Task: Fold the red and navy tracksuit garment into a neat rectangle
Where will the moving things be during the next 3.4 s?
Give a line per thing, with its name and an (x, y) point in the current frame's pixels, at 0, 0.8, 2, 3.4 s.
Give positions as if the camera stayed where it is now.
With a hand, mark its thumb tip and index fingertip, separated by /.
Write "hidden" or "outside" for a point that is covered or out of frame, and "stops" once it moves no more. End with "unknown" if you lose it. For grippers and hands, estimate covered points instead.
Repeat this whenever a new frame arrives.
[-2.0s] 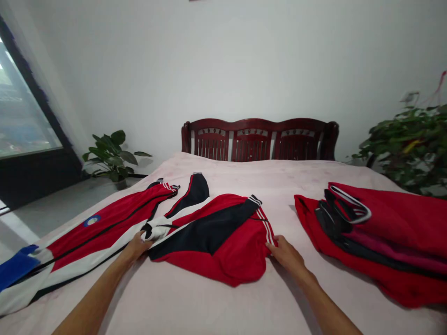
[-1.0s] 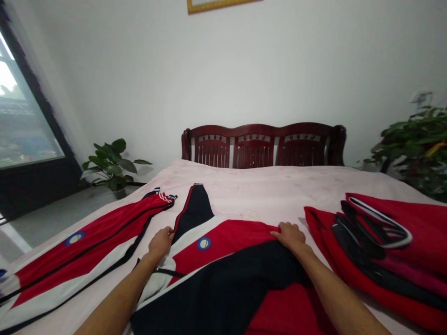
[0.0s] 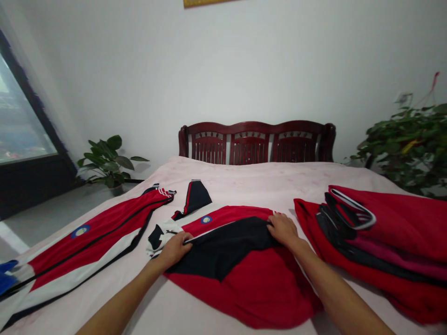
red, navy and white tracksuit jacket: (232, 253) (228, 266) (227, 242) (225, 243)
left hand: (189, 244)/(192, 242) (149, 298)/(159, 297) (169, 244)/(171, 241) (171, 262)/(179, 261)
right hand: (269, 224)/(267, 224) outside (281, 249)/(281, 249) (300, 272)/(283, 264)

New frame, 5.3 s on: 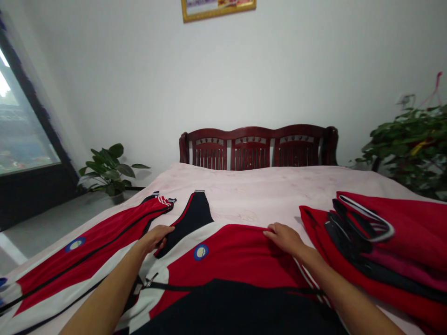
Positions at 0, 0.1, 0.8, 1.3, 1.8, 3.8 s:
red, navy and white tracksuit jacket: (227, 279) (227, 281) (225, 293) (226, 290) (224, 292) (238, 312)
left hand: (178, 225)/(171, 235) (175, 230)/(167, 240) (186, 245)/(181, 249) (187, 253)/(188, 252) (173, 272)/(192, 247) (160, 256)/(162, 258)
right hand: (266, 231)/(270, 237) (270, 236)/(276, 244) (264, 255)/(262, 258) (211, 232)/(211, 234) (203, 227)/(202, 229) (315, 265)/(320, 257)

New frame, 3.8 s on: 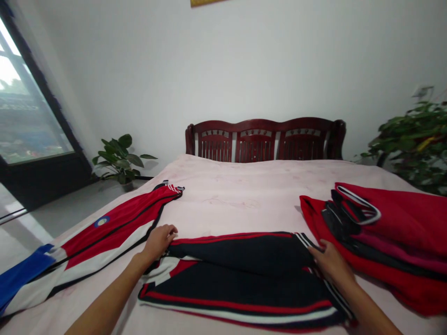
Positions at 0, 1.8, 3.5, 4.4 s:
red, navy and white tracksuit jacket: (241, 277) (212, 274) (251, 266) (239, 273)
left hand: (176, 233)/(176, 235) (218, 272)/(222, 258) unknown
right hand: (310, 244)/(315, 239) (236, 251)/(232, 241) (252, 246)/(250, 228) (259, 251)/(254, 247)

